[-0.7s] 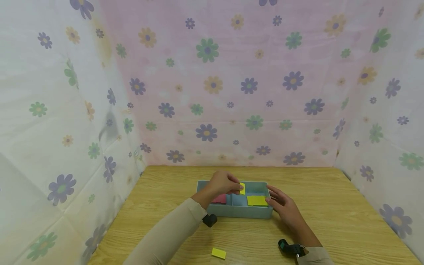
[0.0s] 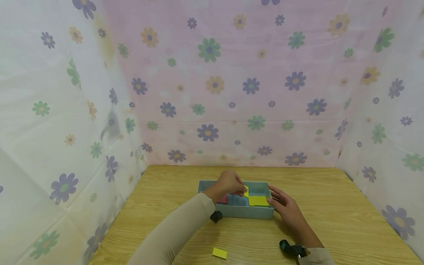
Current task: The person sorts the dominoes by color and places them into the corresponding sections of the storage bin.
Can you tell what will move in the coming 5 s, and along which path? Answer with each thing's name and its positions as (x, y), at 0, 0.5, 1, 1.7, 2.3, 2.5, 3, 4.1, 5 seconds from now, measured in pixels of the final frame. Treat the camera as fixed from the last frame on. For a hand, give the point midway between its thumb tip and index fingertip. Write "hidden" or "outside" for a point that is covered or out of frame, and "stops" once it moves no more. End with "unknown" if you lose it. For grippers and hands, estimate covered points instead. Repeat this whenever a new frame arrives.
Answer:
yellow domino: (246, 191) (246, 193) (246, 194) (244, 195) (245, 202) stops
left hand: (250, 191) (251, 193) (250, 194) (250, 193) (252, 192) (255, 188) (255, 188) (258, 197) (238, 199)

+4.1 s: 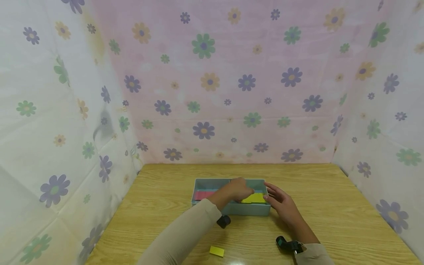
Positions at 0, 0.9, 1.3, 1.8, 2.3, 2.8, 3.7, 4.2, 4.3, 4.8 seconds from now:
yellow domino: (217, 251) (217, 251) (217, 251) (217, 251) (218, 248) (225, 237) (230, 227) stops
left hand: (255, 194) (234, 198) (228, 214) (222, 241) (221, 247) (228, 238) (235, 230) (234, 232) (235, 232) (237, 230)

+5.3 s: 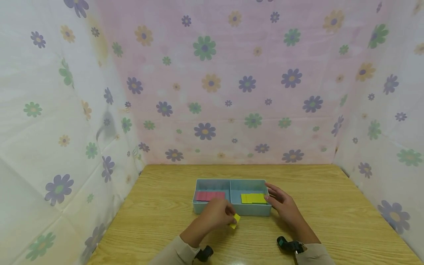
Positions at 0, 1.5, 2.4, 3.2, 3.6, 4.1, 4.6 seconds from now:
yellow domino: (235, 221) (238, 191) (237, 189) (236, 189) (237, 198) stops
left hand: (240, 221) (243, 191) (242, 189) (242, 189) (242, 190) (246, 184) (256, 181)

